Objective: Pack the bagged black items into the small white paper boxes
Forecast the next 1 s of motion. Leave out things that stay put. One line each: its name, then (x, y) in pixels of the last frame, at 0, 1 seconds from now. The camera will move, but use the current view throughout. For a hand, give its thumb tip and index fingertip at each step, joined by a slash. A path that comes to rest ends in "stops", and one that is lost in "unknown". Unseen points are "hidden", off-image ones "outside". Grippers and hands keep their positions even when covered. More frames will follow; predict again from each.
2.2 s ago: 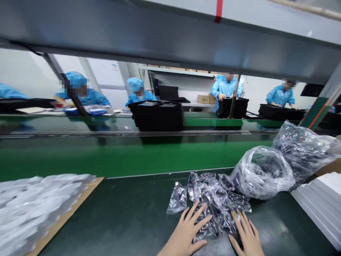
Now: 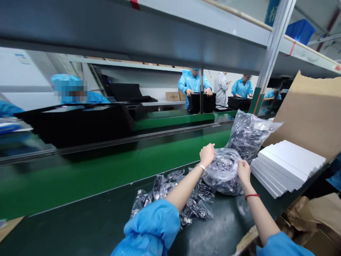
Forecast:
left hand: (218, 152)/(214, 151) (187, 241)/(193, 243)
right hand: (234, 160)/(237, 159) (210, 169)/(212, 163)

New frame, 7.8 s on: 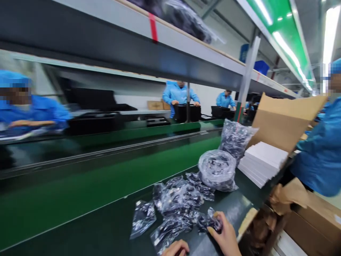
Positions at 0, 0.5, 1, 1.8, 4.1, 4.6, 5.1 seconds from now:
small white paper box: hidden outside outside (128, 249) (138, 235) stops
bagged black cable: (209, 222) (190, 225) (166, 228) (183, 200) (155, 218) (140, 229) (147, 229)

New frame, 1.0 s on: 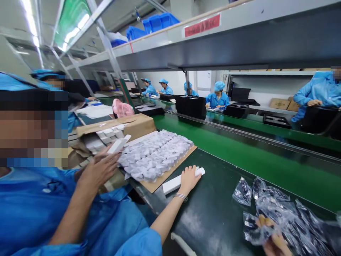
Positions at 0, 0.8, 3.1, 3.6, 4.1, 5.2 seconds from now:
small white paper box: (182, 181) (248, 214) (254, 212) (253, 213) (253, 214) hidden
bagged black cable: (259, 229) (314, 245) (277, 222) (267, 217) (267, 220) (260, 222)
left hand: (201, 174)/(198, 170) (255, 211)/(251, 209) (261, 224)/(255, 213) unknown
right hand: (273, 236)/(267, 228) (309, 244)/(318, 232) (272, 218)/(275, 213) (264, 215)/(260, 208) (265, 223)/(265, 216) (255, 226)/(261, 226)

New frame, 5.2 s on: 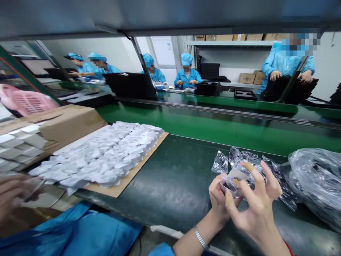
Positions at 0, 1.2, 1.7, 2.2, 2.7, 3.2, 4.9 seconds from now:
small white paper box: hidden (229, 195) (228, 202) (227, 194) (225, 190) (245, 206) outside
right hand: (228, 190)/(233, 188) (234, 209)/(263, 208) (238, 189)/(231, 184) (235, 191)/(229, 185) (234, 198)/(229, 179) (260, 194)/(243, 186) outside

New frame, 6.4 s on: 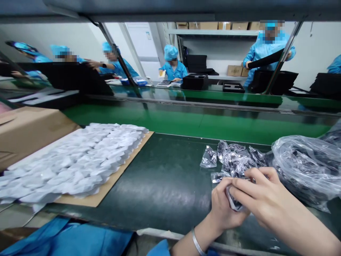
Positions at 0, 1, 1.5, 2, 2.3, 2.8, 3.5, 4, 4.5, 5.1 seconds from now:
small white paper box: (232, 196) (232, 192) (222, 192) (230, 193) (235, 196) (236, 190) (232, 188) (231, 192) (242, 199) (253, 216)
bagged black cable: (239, 196) (243, 192) (233, 190) (230, 194) (233, 200) hidden hidden hidden hidden hidden
left hand: (250, 204)/(233, 182) (237, 205)/(236, 181) (226, 199)/(226, 187) (241, 199)/(227, 181) (245, 206)/(228, 186) (248, 194)/(234, 178) (242, 196)/(224, 175) (237, 197)/(223, 181) (247, 205)/(230, 182) (237, 191)/(233, 193)
right hand: (241, 194)/(238, 201) (247, 181)/(251, 178) (239, 183)/(242, 181) (238, 199)/(233, 197) (231, 207)/(231, 201) (249, 194)/(234, 186) (243, 202)/(235, 192) (231, 216)/(225, 211) (233, 215)/(233, 202) (253, 236)/(248, 206)

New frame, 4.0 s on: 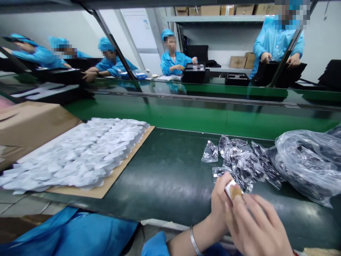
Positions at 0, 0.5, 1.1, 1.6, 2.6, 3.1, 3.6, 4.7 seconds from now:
small white paper box: (232, 189) (245, 197) (256, 213) outside outside hidden hidden hidden
small white paper box: hidden hidden hidden (164, 167) (205, 182) (253, 200) (247, 201) (246, 196)
bagged black cable: hidden hidden hidden hidden (253, 174) (284, 190) (254, 204) (242, 200)
left hand: (238, 193)/(224, 177) (248, 201)/(231, 178) (239, 187)/(234, 189) (209, 181)/(209, 179) unknown
right hand: (232, 212)/(226, 207) (234, 211)/(234, 198) (254, 231)/(249, 201) outside (255, 176)/(256, 167) (300, 208)/(298, 193) (274, 223)/(260, 218) (271, 204)/(260, 187)

